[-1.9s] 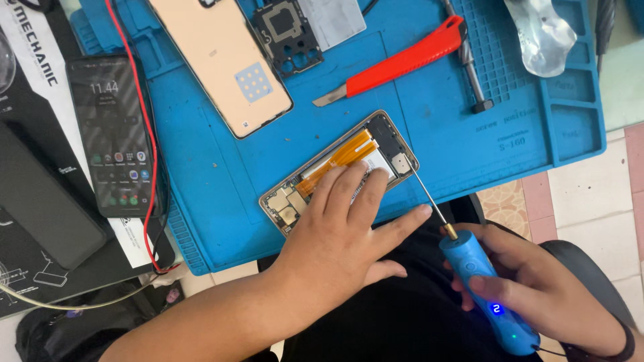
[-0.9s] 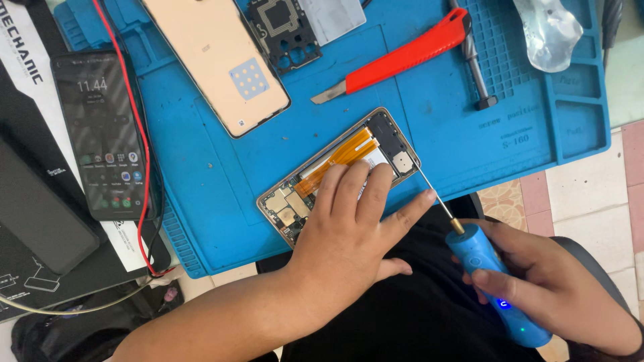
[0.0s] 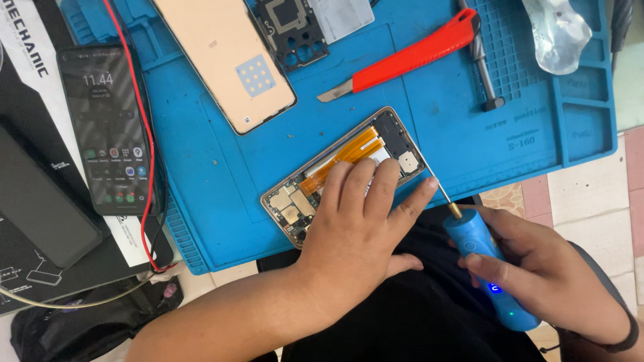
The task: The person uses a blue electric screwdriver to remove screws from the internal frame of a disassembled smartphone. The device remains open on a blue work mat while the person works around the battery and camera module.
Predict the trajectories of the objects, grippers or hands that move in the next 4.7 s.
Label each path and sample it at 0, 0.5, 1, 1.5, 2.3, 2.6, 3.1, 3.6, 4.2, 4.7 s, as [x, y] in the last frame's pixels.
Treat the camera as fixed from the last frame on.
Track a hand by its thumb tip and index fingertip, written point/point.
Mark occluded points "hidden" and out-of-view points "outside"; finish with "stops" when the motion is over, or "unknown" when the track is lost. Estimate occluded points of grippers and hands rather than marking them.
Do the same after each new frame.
blue electric screwdriver: [478, 248] [474, 243] [469, 240] [468, 241] [465, 236] [463, 232] [461, 237] [463, 231] [463, 230] [457, 311]
left hand: [421, 271]/[432, 182] [421, 267]/[429, 178] [419, 271]/[424, 176] [422, 268]/[424, 174] [421, 268]/[425, 173] [421, 267]/[422, 174] [419, 267]/[419, 173] [421, 274]/[413, 174] [428, 264]/[422, 180] [374, 324]/[370, 302]
right hand: [472, 262]/[462, 225] [465, 257]/[453, 216] [461, 255]/[452, 207] [463, 251]/[457, 206] [460, 245]/[466, 204] [457, 242]/[465, 204] [461, 248]/[459, 202] [460, 244]/[465, 208] [462, 244]/[465, 201] [453, 335]/[427, 304]

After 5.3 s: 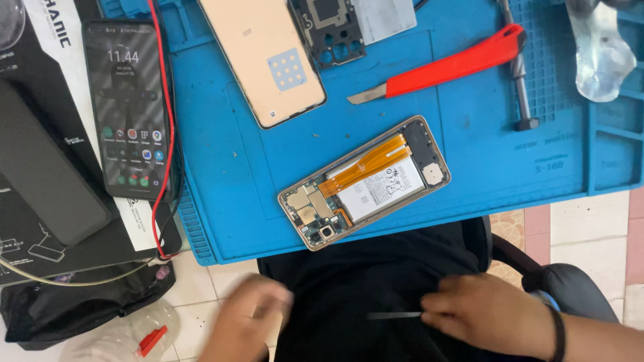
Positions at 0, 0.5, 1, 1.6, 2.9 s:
blue electric screwdriver: [428, 316] [480, 270] [536, 277] [539, 160] [558, 172]
left hand: [291, 302]/[288, 300] [151, 256]/[151, 269] [181, 257]/[182, 276] [325, 276]/[293, 227] [364, 253]/[292, 126]
right hand: [426, 324]/[428, 315] [462, 278]/[470, 277] [526, 293]/[511, 267] [491, 179]/[509, 123] [516, 174]/[518, 132]

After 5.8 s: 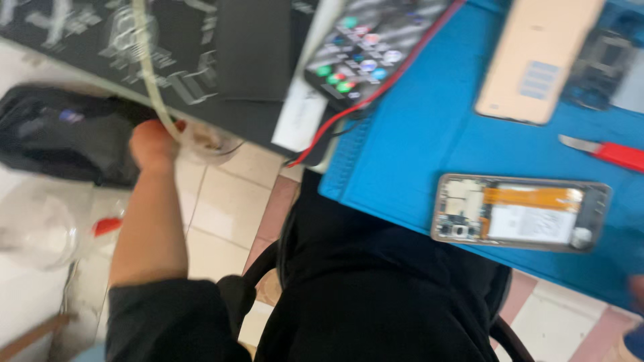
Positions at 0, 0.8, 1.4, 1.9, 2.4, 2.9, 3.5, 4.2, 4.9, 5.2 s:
blue electric screwdriver: hidden [576, 248] outside outside outside outside outside outside outside outside
open smartphone with exposed battery: [520, 213] [508, 220] [545, 223] [592, 235] [615, 236] [609, 218] [606, 212] [593, 211] stops
red utility knife: [619, 155] [619, 155] [609, 164] outside outside stops
left hand: [192, 104]/[172, 124] [299, 289]/[301, 265] [473, 262]/[509, 211] [507, 235]/[606, 212] [545, 214]/outside [536, 287]/[566, 251] [574, 312]/[622, 238] [573, 307]/[606, 233] stops
right hand: [564, 275]/[605, 226] [535, 270]/[577, 196] [627, 186]/outside outside outside outside/[601, 299] outside/[587, 339] outside/[585, 338] outside/[609, 339] outside/[604, 338]

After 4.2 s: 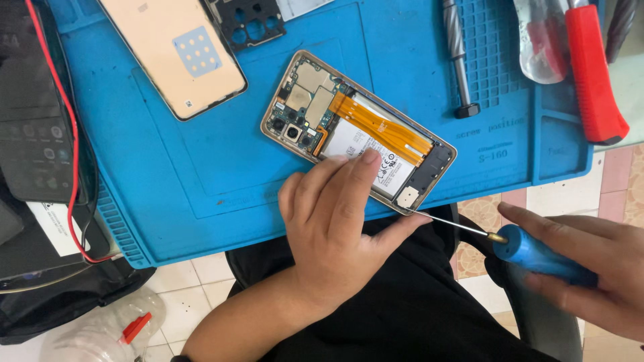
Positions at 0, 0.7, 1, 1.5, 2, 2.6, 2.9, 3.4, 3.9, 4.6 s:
blue electric screwdriver: [533, 253] [544, 249] [531, 253] [529, 253] [556, 218] [560, 184] [541, 241] [498, 269] [499, 266] [487, 266]
left hand: [427, 220]/[369, 155] [426, 220]/[366, 159] [425, 220]/[368, 159] [426, 221]/[370, 157] [427, 221]/[370, 160] [425, 219]/[373, 160] [425, 218]/[373, 160] [411, 218]/[372, 156] stops
right hand: [539, 279]/[511, 207] [538, 273]/[520, 203] [524, 276]/[510, 208] [519, 274]/[503, 208] [553, 239]/[525, 182] [573, 199]/[527, 167] [527, 263]/[513, 203] [476, 288]/[484, 229] [478, 284]/[482, 223] [470, 283]/[472, 225]

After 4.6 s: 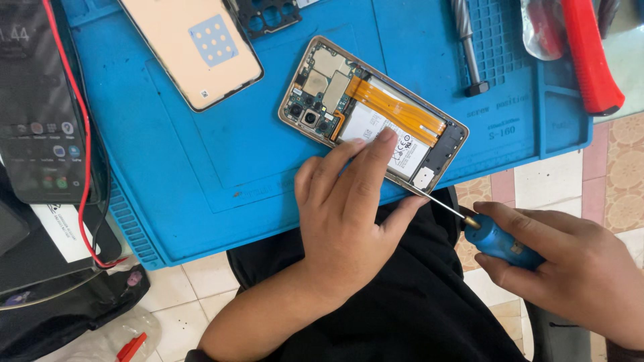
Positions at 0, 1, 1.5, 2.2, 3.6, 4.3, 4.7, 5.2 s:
blue electric screwdriver: [500, 243] [491, 238] [486, 235] [490, 234] [491, 234] [481, 233] [468, 229] [460, 227]
left hand: [426, 200]/[386, 135] [423, 201]/[383, 134] [425, 201]/[383, 135] [424, 203]/[378, 136] [427, 203]/[379, 138] [412, 202]/[368, 130] [415, 198]/[342, 124] [413, 193]/[316, 132]
right hand: [484, 262]/[482, 205] [472, 259]/[472, 200] [471, 256]/[472, 199] [474, 257]/[473, 195] [477, 257]/[471, 197] [466, 254]/[464, 194] [454, 254]/[454, 190] [447, 253]/[446, 185]

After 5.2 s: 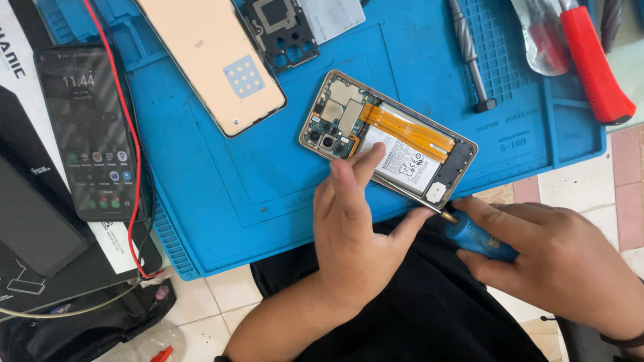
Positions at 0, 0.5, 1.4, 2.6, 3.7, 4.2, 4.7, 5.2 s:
blue electric screwdriver: [478, 237] [473, 237] [513, 241] [528, 235] [425, 309] [453, 277] [464, 263] [474, 279]
left hand: [429, 205]/[337, 154] [428, 205]/[341, 160] [431, 208]/[358, 157] [438, 224]/[410, 161] [350, 323]/[345, 326] [204, 291]/[202, 298] [120, 264]/[123, 270] [186, 294]/[198, 290]
right hand: [466, 263]/[463, 197] [460, 263]/[459, 199] [497, 257]/[488, 204] [516, 255]/[503, 197] [406, 320]/[415, 312] [440, 287]/[435, 277] [444, 272]/[445, 266] [475, 308]/[451, 270]

